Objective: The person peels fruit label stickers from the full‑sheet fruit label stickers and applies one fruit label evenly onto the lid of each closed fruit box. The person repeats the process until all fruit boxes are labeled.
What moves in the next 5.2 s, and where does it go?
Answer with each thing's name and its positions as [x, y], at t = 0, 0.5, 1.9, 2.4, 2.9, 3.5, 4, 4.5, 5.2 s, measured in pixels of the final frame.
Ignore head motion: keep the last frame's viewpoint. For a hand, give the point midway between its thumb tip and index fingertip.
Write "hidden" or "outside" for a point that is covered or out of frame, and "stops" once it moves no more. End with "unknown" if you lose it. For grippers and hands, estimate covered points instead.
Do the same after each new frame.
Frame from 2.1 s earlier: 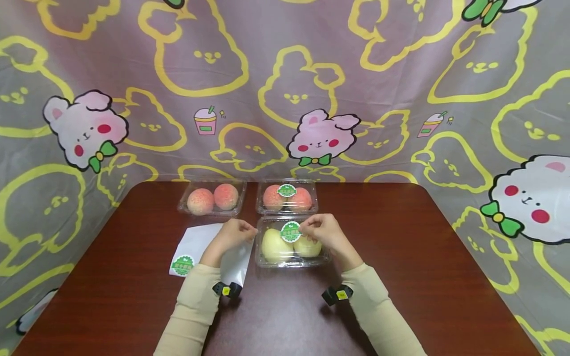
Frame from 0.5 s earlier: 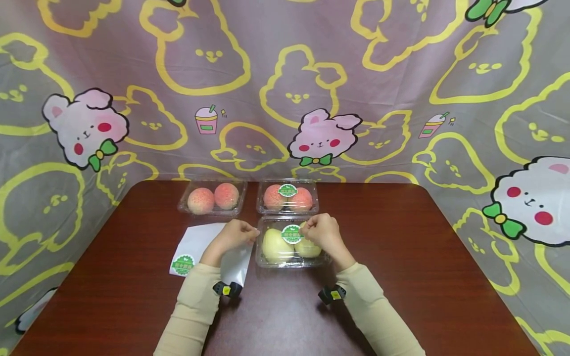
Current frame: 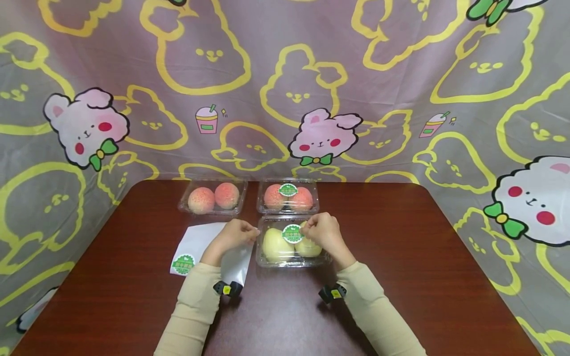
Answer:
right hand: [303, 233] [302, 230] [290, 241] [290, 245] [290, 250] [297, 247] [297, 238] [310, 228] [327, 226]

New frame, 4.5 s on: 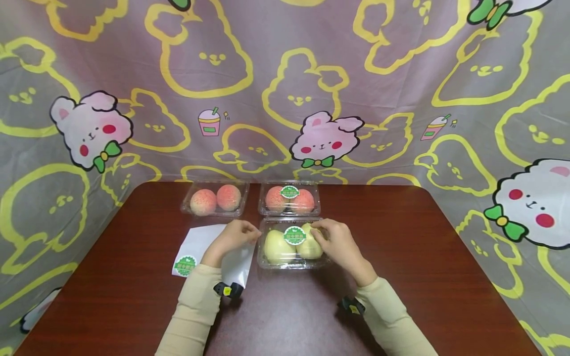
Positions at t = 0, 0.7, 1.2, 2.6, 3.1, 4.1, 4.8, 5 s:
round green fruit label sticker: [295, 235] [295, 235] [294, 235] [304, 237] [315, 236] [324, 235] [336, 233] [340, 233]
clear plastic box of yellow pears: [294, 245] [294, 245] [294, 244] [304, 245] [315, 244] [324, 243] [335, 241] [340, 241]
left hand: [258, 235] [258, 236] [258, 236] [268, 239] [280, 236] [289, 244] [302, 242] [307, 242]
right hand: [311, 229] [329, 228] [330, 237] [337, 243] [349, 241] [356, 244] [368, 242] [373, 242]

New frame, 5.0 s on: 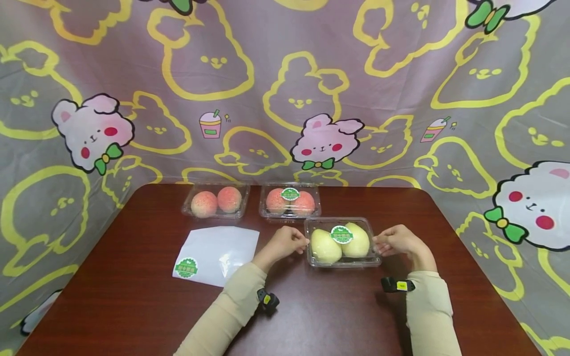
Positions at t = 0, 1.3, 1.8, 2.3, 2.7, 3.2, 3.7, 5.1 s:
round green fruit label sticker: [341, 234] [360, 233] [360, 233] [360, 228] [360, 223] [359, 218] [359, 214] [359, 208]
clear plastic box of yellow pears: [341, 243] [359, 241] [359, 241] [359, 236] [359, 232] [358, 227] [358, 222] [358, 216]
left hand: [307, 244] [327, 249] [329, 260] [330, 253] [331, 247] [331, 241] [331, 236] [333, 233]
right hand: [374, 244] [395, 247] [395, 253] [394, 248] [392, 242] [391, 237] [390, 231] [391, 231]

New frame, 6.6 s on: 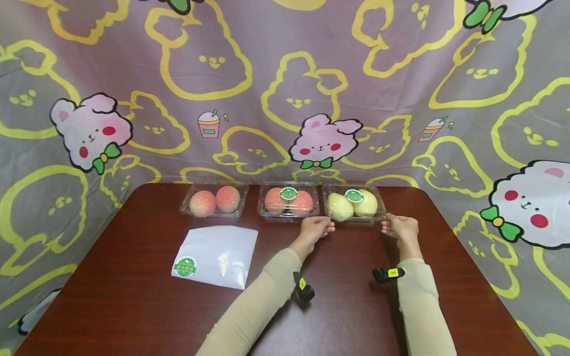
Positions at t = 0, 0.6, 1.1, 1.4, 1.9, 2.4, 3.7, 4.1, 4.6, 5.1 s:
left hand: [330, 221] [332, 222] [315, 212] [292, 208] [267, 204] [250, 203] [212, 201] [212, 200] [209, 200] [205, 200]
right hand: [387, 217] [389, 211] [364, 207] [339, 210] [308, 218] [273, 243] [243, 250] [244, 252] [245, 256] [253, 249]

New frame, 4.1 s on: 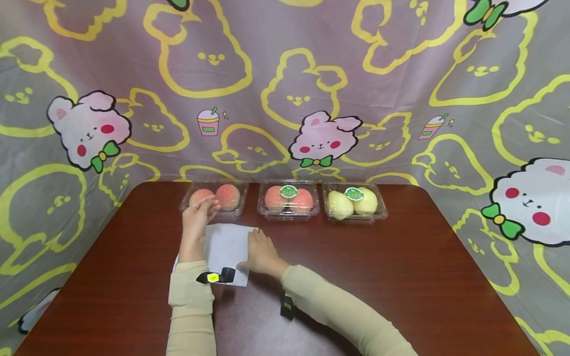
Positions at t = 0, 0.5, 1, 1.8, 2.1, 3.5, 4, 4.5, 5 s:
white sticker backing sheet: [217, 253] [218, 254] [223, 253] [244, 254] [256, 255] [313, 252] [331, 251] [352, 254] [352, 256]
left hand: [212, 199] [209, 198] [204, 198] [203, 200] [203, 200] [210, 202] [208, 202] [204, 202] [199, 205]
right hand: [243, 251] [245, 255] [253, 248] [276, 251] [287, 252] [342, 250] [360, 249] [380, 251] [385, 245]

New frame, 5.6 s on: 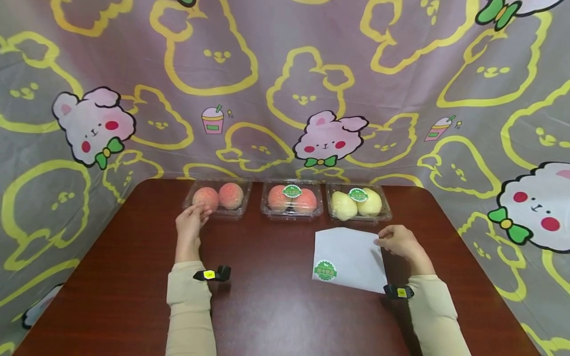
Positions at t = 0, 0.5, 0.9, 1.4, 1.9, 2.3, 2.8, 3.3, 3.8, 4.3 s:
left hand: [201, 204] [201, 206] [197, 208] [198, 210] [200, 208] [200, 213] [194, 216] [176, 212] stops
right hand: [378, 242] [351, 233] [327, 228] [307, 231] [303, 235] [293, 243] [270, 246] [250, 231] [242, 221] [241, 218]

